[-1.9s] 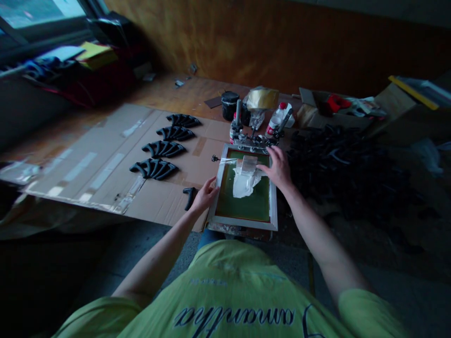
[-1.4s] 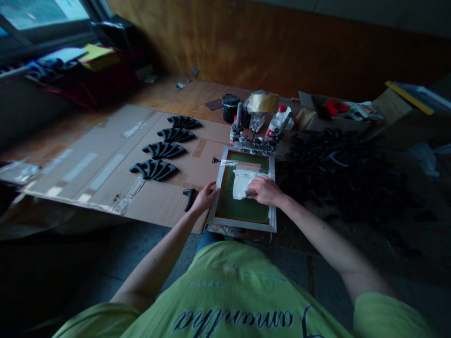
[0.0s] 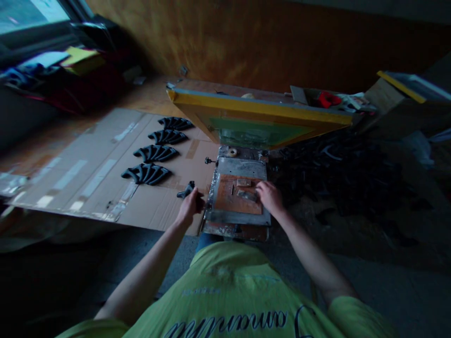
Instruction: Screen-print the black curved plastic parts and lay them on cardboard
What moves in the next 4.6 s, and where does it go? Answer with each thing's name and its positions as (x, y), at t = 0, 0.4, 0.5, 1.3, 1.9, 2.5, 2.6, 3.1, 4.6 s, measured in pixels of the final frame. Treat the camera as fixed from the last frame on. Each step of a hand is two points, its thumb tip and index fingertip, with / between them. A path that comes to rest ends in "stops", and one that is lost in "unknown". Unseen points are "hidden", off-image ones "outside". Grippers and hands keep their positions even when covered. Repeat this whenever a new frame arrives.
hinged printing screen frame: (255, 120) (255, 120) (255, 120) (242, 187) (237, 188) (239, 189) (241, 188) (258, 121) (242, 180)
small squeegee: hidden hidden hidden (245, 155) (243, 194) (243, 162) (245, 158) hidden (245, 147)
black curved plastic part: (188, 192) (179, 199) (176, 201) (173, 203) (169, 206) stops
black curved plastic part: hidden hidden (279, 184) hidden hidden hidden hidden (237, 191) (154, 212)
right hand: (257, 192)/(255, 193) (282, 196)/(283, 193) (275, 187)/(277, 181) (271, 176)/(266, 173) (246, 196)/(241, 198) (241, 165)/(241, 150) (250, 155)/(252, 144) (247, 189)/(251, 189) unknown

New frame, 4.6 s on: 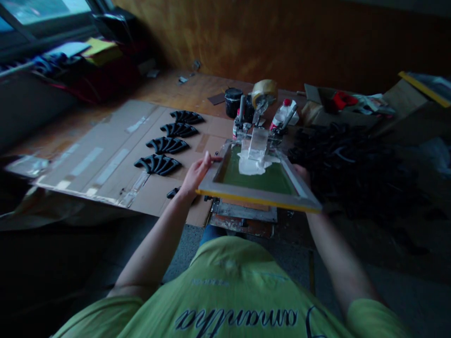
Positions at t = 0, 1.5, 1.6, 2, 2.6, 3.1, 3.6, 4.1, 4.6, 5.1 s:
hinged printing screen frame: (255, 175) (268, 151) (275, 128) (281, 115) (281, 115) (281, 115) (256, 175) (247, 184) (247, 184) (257, 172)
small squeegee: (259, 142) (259, 142) (259, 142) (259, 142) (259, 142) (259, 142) (259, 142) (248, 181) (248, 193) (258, 142)
black curved plastic part: hidden (250, 186) (250, 186) (243, 181) (166, 201) (168, 199) (171, 196) stops
left hand: (211, 155)/(221, 159) (203, 130)/(222, 138) (205, 120)/(222, 126) (242, 181)/(246, 191) (172, 200)/(169, 209) (203, 146)/(200, 162) (207, 154)/(220, 163) (220, 188)/(219, 182) (220, 187)/(219, 181) (208, 150)/(220, 156)

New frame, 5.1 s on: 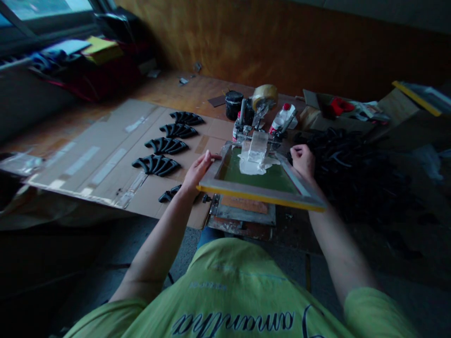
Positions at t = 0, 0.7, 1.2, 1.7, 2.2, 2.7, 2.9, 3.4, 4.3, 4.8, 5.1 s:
hinged printing screen frame: (257, 176) (285, 121) (285, 121) (285, 121) (285, 121) (285, 121) (285, 121) (257, 179) (248, 188) (257, 178) (284, 118)
small squeegee: (259, 145) (259, 145) (259, 145) (259, 145) (259, 145) (259, 145) (259, 145) (259, 145) (249, 189) (259, 153) (259, 153)
black curved plastic part: (197, 194) (197, 194) (197, 194) (196, 190) (168, 191) (153, 186) stops
black curved plastic part: (188, 195) (188, 195) (188, 195) (187, 191) (159, 189) (144, 184) stops
black curved plastic part: (181, 195) (181, 195) (181, 195) (179, 191) (149, 187) (135, 182) (136, 187) stops
black curved plastic part: (170, 198) (170, 198) (170, 198) (168, 194) (138, 186) (124, 181) (128, 187) stops
black curved plastic part: hidden (217, 192) (161, 201) (158, 201) (128, 189) (113, 184) (118, 188) stops
black curved plastic part: hidden hidden (291, 184) (247, 186) (243, 186) (242, 184) (243, 185) hidden hidden hidden (249, 187)
left hand: (209, 153)/(220, 158) (225, 191)/(226, 198) (171, 200)/(171, 211) (198, 201)/(187, 196) (163, 203)/(157, 196) (149, 191)/(138, 181) (175, 153)/(173, 147) (214, 156)/(222, 161) (222, 185)/(219, 181) (213, 158)/(221, 163) (211, 117)/(223, 124)
right hand: (288, 150)/(288, 151) (249, 193)/(249, 194) (294, 190)/(293, 181) (254, 188)/(248, 186) (252, 190)/(249, 186) (242, 190)/(240, 180) (236, 206)/(233, 192) unknown

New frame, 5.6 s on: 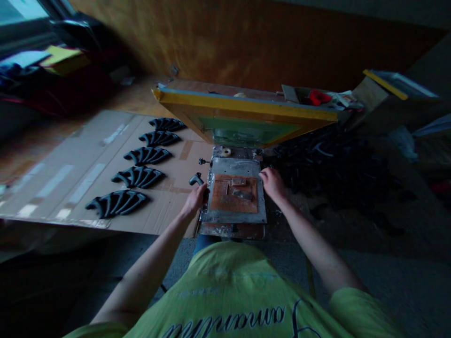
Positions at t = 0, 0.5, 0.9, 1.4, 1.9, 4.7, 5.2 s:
hinged printing screen frame: (241, 117) (241, 117) (241, 117) (241, 117) (233, 188) (258, 120) (253, 136)
black curved plastic part: (197, 180) (183, 191) (186, 198) (181, 196) stops
black curved plastic part: hidden (291, 172) (279, 185) (232, 191) hidden (166, 199) (166, 199)
black curved plastic part: hidden hidden hidden hidden hidden (257, 175) (232, 187)
left hand: (204, 183)/(210, 194) (189, 195)/(181, 200) (192, 185)/(183, 193) (174, 126)/(191, 132) (199, 178)/(204, 178) (187, 173)/(185, 181) (176, 127)/(195, 134)
right hand: (262, 178)/(261, 177) (293, 177)/(291, 167) (281, 187)/(277, 182) (243, 189)/(237, 186) (266, 168)/(263, 162) (256, 181)/(258, 175) (237, 193)/(231, 187)

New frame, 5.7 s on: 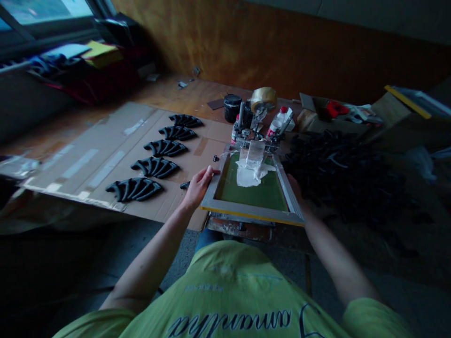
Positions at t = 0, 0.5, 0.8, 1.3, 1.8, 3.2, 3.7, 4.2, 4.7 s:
hinged printing screen frame: (252, 183) (244, 187) (244, 188) (246, 188) (275, 122) (276, 120) (244, 187) stops
small squeegee: (256, 152) (249, 175) (253, 189) (252, 164) hidden hidden (252, 165) (251, 188) (253, 161)
black curved plastic part: hidden hidden hidden hidden (247, 187) hidden (183, 191) stops
left hand: (213, 168)/(220, 175) (221, 190)/(217, 180) (221, 189)/(218, 182) (220, 185)/(218, 177) (210, 120)/(221, 124) (209, 120)/(222, 127) (222, 187)/(217, 178) (221, 187)/(219, 182) (220, 180)/(219, 174)
right hand: (281, 173)/(277, 173) (250, 181)/(249, 179) (251, 193)/(249, 194) (251, 170)/(252, 156) (256, 188)/(259, 189) (247, 190)/(240, 187) (260, 166)/(264, 154) (250, 194)/(248, 195) (255, 164)/(256, 151)

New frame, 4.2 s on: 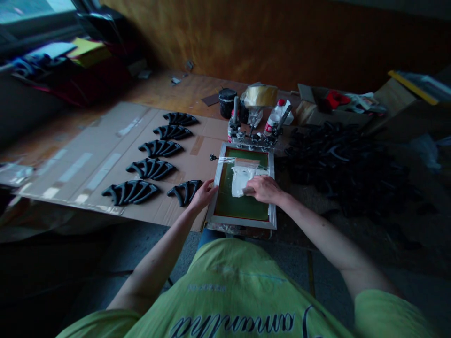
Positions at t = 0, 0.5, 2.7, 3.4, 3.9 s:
small squeegee: (249, 187) (250, 159) (253, 150) (250, 186) (246, 162)
left hand: (219, 187)/(217, 181) (217, 180)/(216, 174) (209, 168)/(214, 168) (218, 187)/(217, 184) (217, 184)/(215, 178)
right hand: (249, 193)/(246, 194) (252, 162)/(253, 149) unknown

